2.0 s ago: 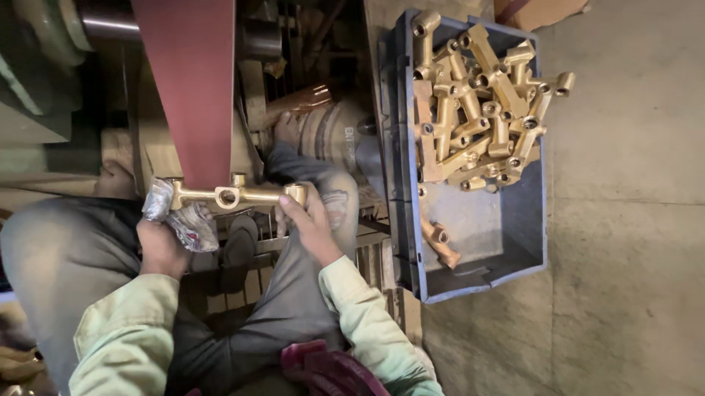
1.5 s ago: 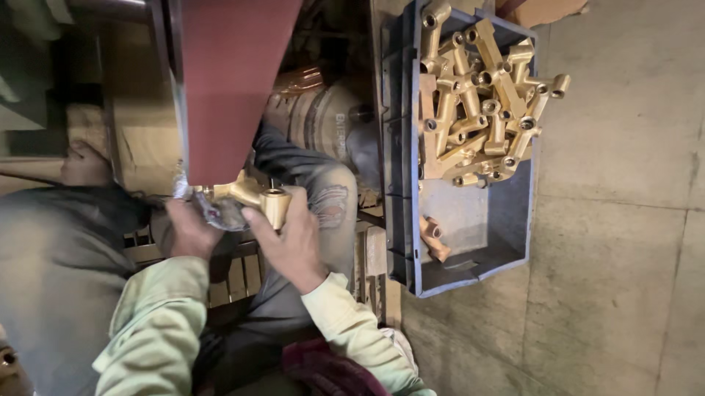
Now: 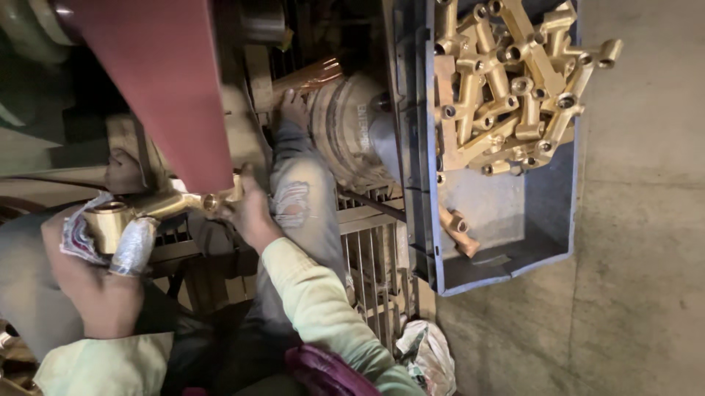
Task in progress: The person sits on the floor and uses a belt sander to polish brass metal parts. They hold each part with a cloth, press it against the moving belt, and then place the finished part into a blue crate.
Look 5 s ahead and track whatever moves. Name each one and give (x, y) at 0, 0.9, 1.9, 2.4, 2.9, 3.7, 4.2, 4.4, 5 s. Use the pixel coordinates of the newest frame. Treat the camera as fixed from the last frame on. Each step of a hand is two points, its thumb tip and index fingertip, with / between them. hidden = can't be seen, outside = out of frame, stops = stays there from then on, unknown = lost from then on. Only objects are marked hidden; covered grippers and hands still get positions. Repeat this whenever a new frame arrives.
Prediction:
brass faucet body: (171, 205) (254, 318) (232, 199) (243, 202) (191, 222) (171, 209) (206, 245) (247, 285) (251, 238)
white patterned cloth rag: (93, 229) (121, 313) (171, 229) (209, 195) (112, 245) (88, 227) (130, 291) (166, 315) (203, 247)
left hand: (145, 232)/(98, 213) (170, 319)/(133, 287) (154, 197)/(162, 190) (209, 176)/(226, 163) (102, 226)/(110, 212) (133, 221)/(96, 209) (111, 300)/(111, 272) (175, 313)/(166, 281) (214, 252)/(222, 225)
right hand: (250, 165)/(218, 184) (280, 317)/(253, 317) (292, 195)/(290, 187) (221, 226)/(258, 198) (262, 213)/(257, 201) (254, 172)/(227, 183) (270, 265)/(249, 244) (258, 305)/(251, 258) (247, 267)/(254, 204)

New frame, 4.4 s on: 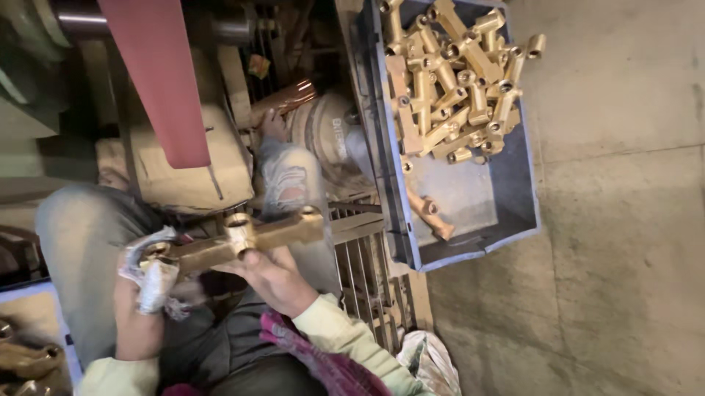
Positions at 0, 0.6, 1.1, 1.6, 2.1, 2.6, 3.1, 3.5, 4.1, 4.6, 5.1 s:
brass faucet body: (237, 242) (240, 204) (239, 182) (234, 173) (234, 181) (235, 184) (248, 248) (246, 230) (238, 178) (235, 163) (230, 173)
white patterned cloth rag: (160, 270) (194, 217) (199, 205) (199, 206) (197, 201) (196, 201) (202, 256) (201, 236) (197, 201) stops
left hand: (169, 266)/(160, 239) (205, 220)/(212, 198) (216, 193)/(215, 183) (213, 194)/(211, 181) (210, 188)/(211, 178) (209, 184)/(209, 177) (221, 265)/(214, 241) (212, 234)/(213, 211) (212, 188)/(215, 182) (209, 196)/(212, 183) (208, 198)/(213, 184)
right hand: (247, 255)/(240, 218) (236, 228)/(240, 164) (228, 201)/(226, 165) (228, 183)/(226, 164) (227, 158)/(234, 178) (222, 139)/(222, 173) (255, 225)/(250, 244) (236, 253)/(241, 183) (230, 201)/(225, 171) (233, 197)/(233, 161) (227, 175)/(222, 160)

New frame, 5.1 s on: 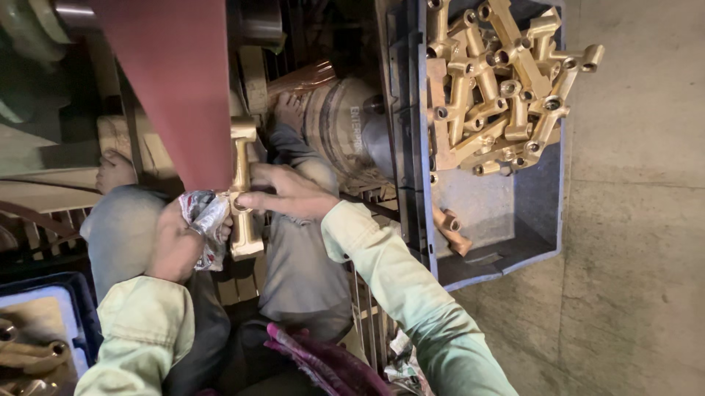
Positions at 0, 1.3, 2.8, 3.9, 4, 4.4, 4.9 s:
brass faucet body: (242, 192) (265, 267) (242, 192) (244, 231) (262, 257) (263, 299) (249, 225)
white patterned cloth rag: (205, 224) (211, 289) (203, 217) (194, 261) (207, 291) (207, 312) (201, 239)
left hand: (218, 216)/(223, 201) (224, 296)/(213, 268) (222, 205)/(221, 196) (217, 256)/(213, 238) (233, 302)/(230, 269) (239, 317)/(236, 277) (216, 242)/(217, 213)
right hand: (241, 201)/(234, 176) (275, 284)/(267, 245) (243, 195)/(250, 164) (251, 222)/(258, 196) (272, 280)/(273, 238) (289, 312)/(279, 267) (268, 240)/(251, 208)

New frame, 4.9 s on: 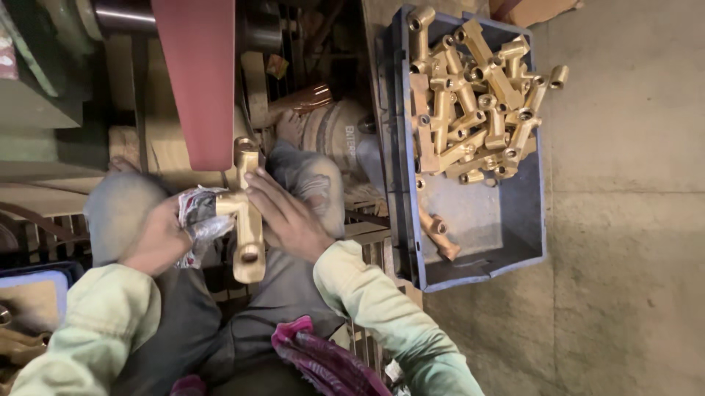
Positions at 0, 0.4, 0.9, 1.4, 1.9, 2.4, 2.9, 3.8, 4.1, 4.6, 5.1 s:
brass faucet body: (247, 209) (247, 198) (250, 181) (247, 169) (244, 177) (245, 186) (247, 162) (242, 267) (241, 222) (238, 181) (233, 177)
white patterned cloth rag: (201, 222) (205, 209) (204, 206) (204, 207) (207, 209) (207, 212) (195, 203) (161, 269) (172, 228) (170, 193) (173, 205)
left hand: (214, 225)/(217, 199) (223, 200)/(222, 185) (225, 193)/(225, 187) (220, 197)/(223, 189) (220, 190)/(226, 186) (210, 199)/(225, 186) (214, 201)/(215, 184) (193, 293)/(180, 233) (167, 247)/(180, 206) (178, 202)/(173, 170) (190, 197)/(176, 170)
right hand: (264, 224)/(249, 188) (252, 206)/(247, 163) (241, 199)/(242, 167) (241, 190)/(239, 158) (236, 175)/(232, 159) (237, 171)/(240, 174) (230, 203)/(242, 172) (296, 284)/(290, 247) (281, 241)/(294, 202) (279, 191)/(293, 164) (275, 185)/(291, 162)

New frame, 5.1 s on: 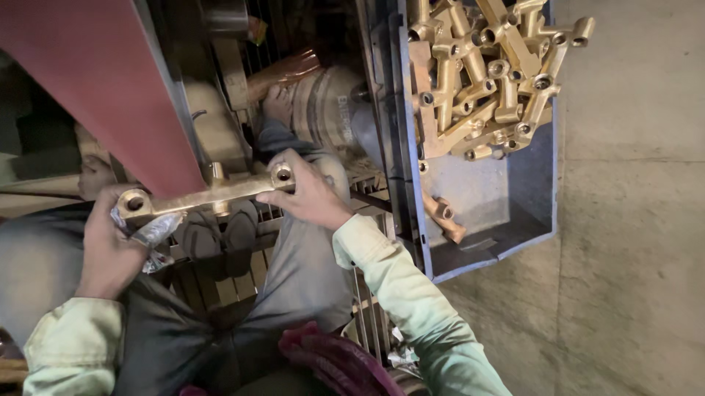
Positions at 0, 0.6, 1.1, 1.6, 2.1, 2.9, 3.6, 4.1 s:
brass faucet body: (211, 195) (201, 198) (220, 206) (214, 197) (194, 221) (163, 208) (179, 206) (159, 225)
white patterned cloth rag: (149, 233) (144, 245) (155, 242) (163, 239) (117, 280) (104, 253) (114, 261) (96, 280)
left hand: (167, 221)/(145, 193) (151, 216)/(147, 192) (160, 242)/(148, 201) (171, 221)/(156, 190) (136, 247)/(130, 227) (90, 253)/(98, 203) (117, 239)/(115, 204) (111, 273)/(103, 229)
right hand: (260, 199)/(276, 169) (247, 189)/(266, 165) (270, 218)/(282, 189) (264, 209)/(280, 175) (254, 214)/(263, 199) (249, 172)/(242, 176) (253, 161)/(244, 161) (246, 182)/(238, 187)

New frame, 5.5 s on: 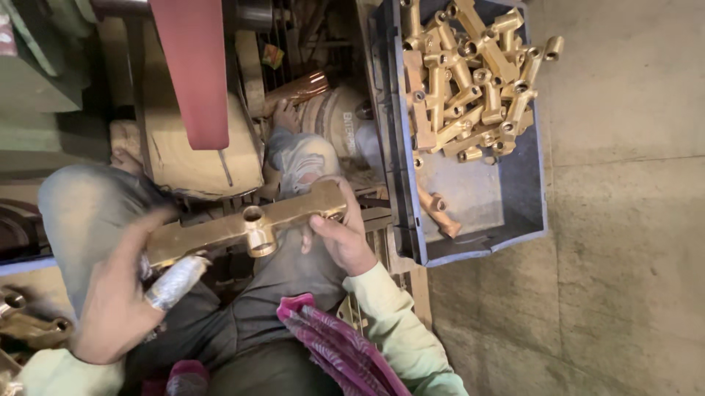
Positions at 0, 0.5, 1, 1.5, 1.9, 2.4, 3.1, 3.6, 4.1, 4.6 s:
brass faucet body: (249, 223) (264, 271) (239, 207) (232, 158) (230, 156) (229, 159) (197, 185) (176, 162) (182, 153) (178, 152)
white patterned cloth rag: (165, 277) (189, 235) (173, 242) (177, 190) (177, 199) (174, 200) (128, 206) (124, 196) (130, 210) (131, 196)
left hand: (184, 270)/(148, 219) (203, 272)/(194, 205) (180, 233)/(182, 195) (171, 176)/(171, 143) (162, 185)/(171, 148) (169, 187)/(170, 151) (132, 213)/(122, 176) (110, 185)/(108, 141) (113, 187)/(116, 146) (116, 183)/(111, 143)
right hand: (320, 220)/(320, 184) (267, 288)/(249, 263) (287, 225)/(291, 184) (278, 170)/(290, 143) (274, 164)/(286, 140) (272, 166)/(284, 140) (259, 190)/(267, 156) (229, 171)/(248, 138) (232, 157)/(250, 137) (231, 165)/(250, 137)

